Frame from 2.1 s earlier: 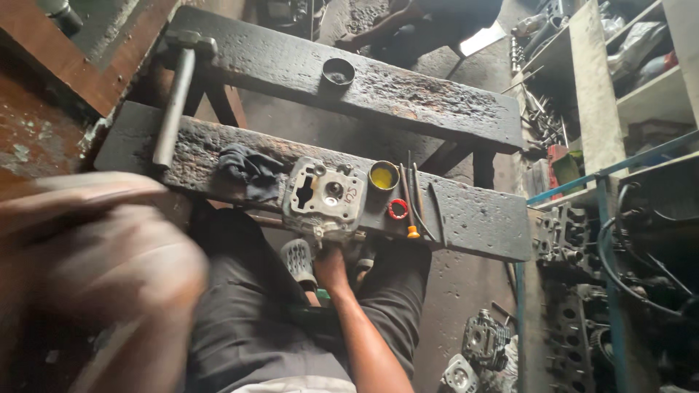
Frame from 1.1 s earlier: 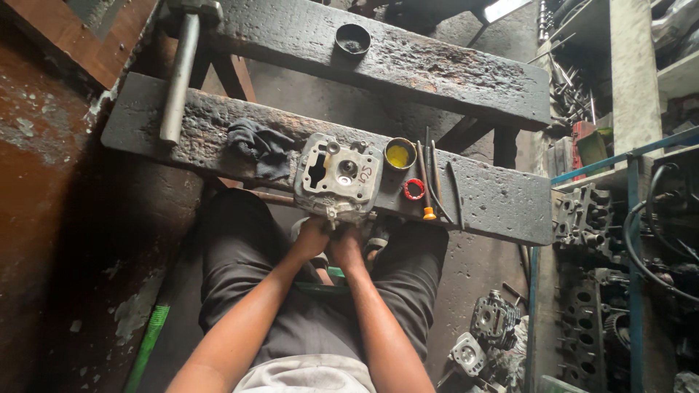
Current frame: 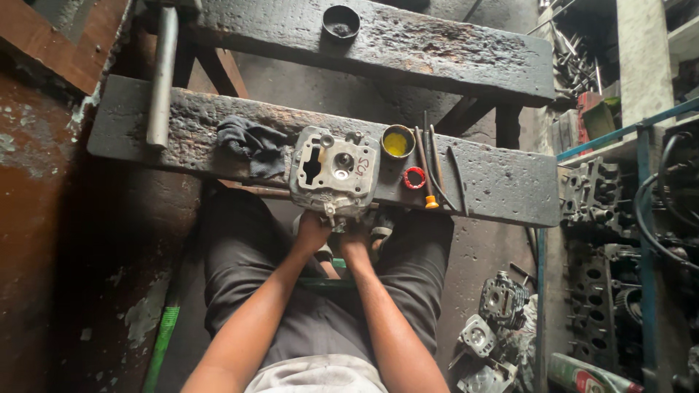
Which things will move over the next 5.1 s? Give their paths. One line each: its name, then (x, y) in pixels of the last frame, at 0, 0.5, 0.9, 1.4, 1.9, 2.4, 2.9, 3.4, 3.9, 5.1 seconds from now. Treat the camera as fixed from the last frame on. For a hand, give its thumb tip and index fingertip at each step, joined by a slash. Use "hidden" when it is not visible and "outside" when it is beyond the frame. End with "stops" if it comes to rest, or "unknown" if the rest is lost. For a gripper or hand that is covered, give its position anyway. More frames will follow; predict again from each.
left hand: (331, 224)/(329, 212) (333, 218)/(332, 207) (332, 217)/(332, 206) (328, 230)/(332, 222) (331, 235)/(338, 231) (330, 234)/(339, 231) (330, 220)/(340, 220) (332, 211)/(341, 211) (329, 206)/(338, 205) (327, 229)/(337, 230)
right hand: (345, 230)/(346, 216) (332, 213)/(333, 206) (331, 216)/(330, 210) (331, 216)/(332, 212) (350, 202)/(353, 198) (348, 205)/(348, 202) (349, 205)/(346, 202) (337, 214)/(331, 211) (331, 220)/(323, 217) (335, 215)/(340, 211)

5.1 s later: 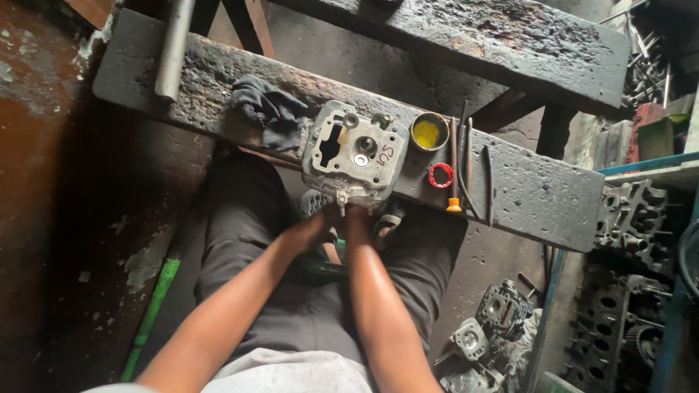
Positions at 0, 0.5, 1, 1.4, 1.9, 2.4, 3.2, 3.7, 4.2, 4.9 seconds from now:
left hand: (334, 210)/(344, 211) (335, 201)/(345, 202) (342, 192)/(351, 193) (336, 208)/(346, 210) (341, 229)/(350, 224) (340, 208)/(342, 205) (340, 202)/(337, 192) stops
right hand: (344, 195)/(351, 190) (337, 199)/(344, 191) (346, 196)/(349, 190) (354, 190)/(356, 184) (367, 189)/(367, 185) (431, 171)/(447, 150) (417, 152)/(416, 145) (345, 188)/(345, 162) (334, 192)/(344, 163) (338, 194)/(348, 165)

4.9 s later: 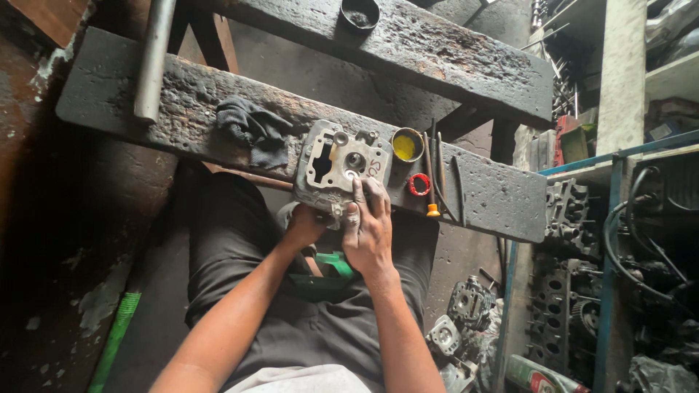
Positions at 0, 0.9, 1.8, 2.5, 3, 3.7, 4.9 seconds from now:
left hand: (332, 218)/(334, 205) (329, 220)/(331, 203) (336, 221)/(331, 206) (308, 208)/(311, 204) (300, 192)/(307, 192) (319, 203)/(327, 203) (318, 226)/(326, 226)
right hand: (353, 207)/(358, 180) (353, 204)/(358, 179) (364, 202)/(367, 172) (224, 152)/(248, 128) (324, 244)/(325, 238) (316, 215)/(310, 211) (318, 218)/(314, 219)

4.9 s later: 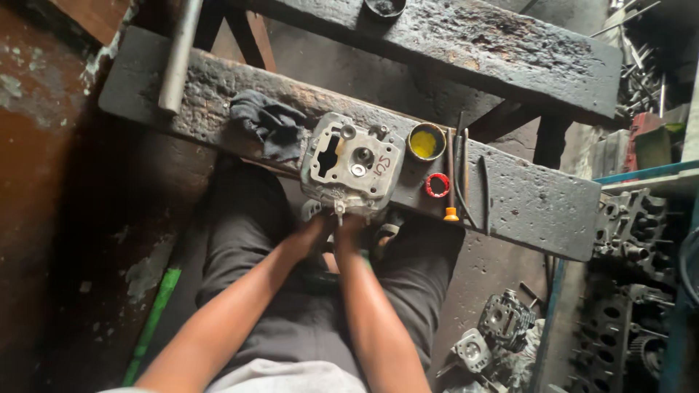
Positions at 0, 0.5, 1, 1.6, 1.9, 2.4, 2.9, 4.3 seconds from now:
left hand: (329, 219)/(340, 220) (334, 205)/(346, 208) unknown
right hand: (333, 211)/(330, 212) (323, 212)/(325, 210) (313, 219)/(320, 212) (346, 203)/(337, 203) (323, 212)/(324, 211) (343, 202)/(341, 200) (329, 208)/(329, 205) (340, 200)/(330, 194)

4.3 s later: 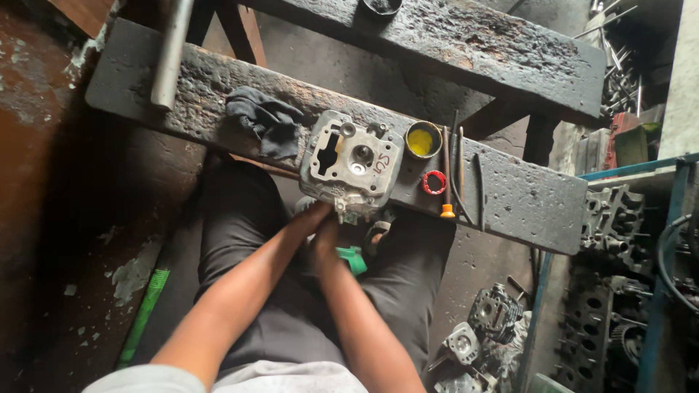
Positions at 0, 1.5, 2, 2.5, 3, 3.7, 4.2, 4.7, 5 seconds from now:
right hand: (334, 204)/(324, 197) (407, 161)/(403, 158) (390, 182)/(392, 152) (345, 203)/(343, 178) (328, 199)/(341, 170) (337, 205)/(343, 177) (337, 200)/(359, 167) (285, 190)/(294, 158) (206, 135)/(234, 108)

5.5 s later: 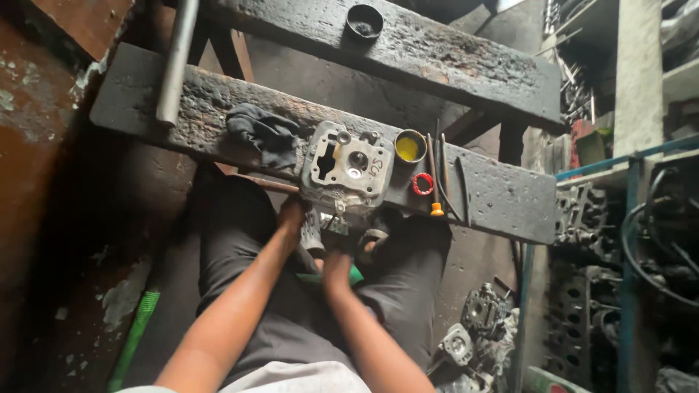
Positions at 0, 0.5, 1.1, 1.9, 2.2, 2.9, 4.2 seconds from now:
left hand: (305, 199)/(311, 203) (332, 226)/(339, 228) (328, 218)/(333, 218) (325, 228)/(338, 220) (329, 228)/(338, 227) (331, 204)/(337, 205) (329, 208)/(333, 213)
right hand: (323, 254)/(323, 244) (328, 221)/(327, 213) (314, 233)/(312, 227) (338, 222)/(336, 217) (336, 223)/(334, 218) (303, 243)/(299, 238) (306, 231)/(300, 228)

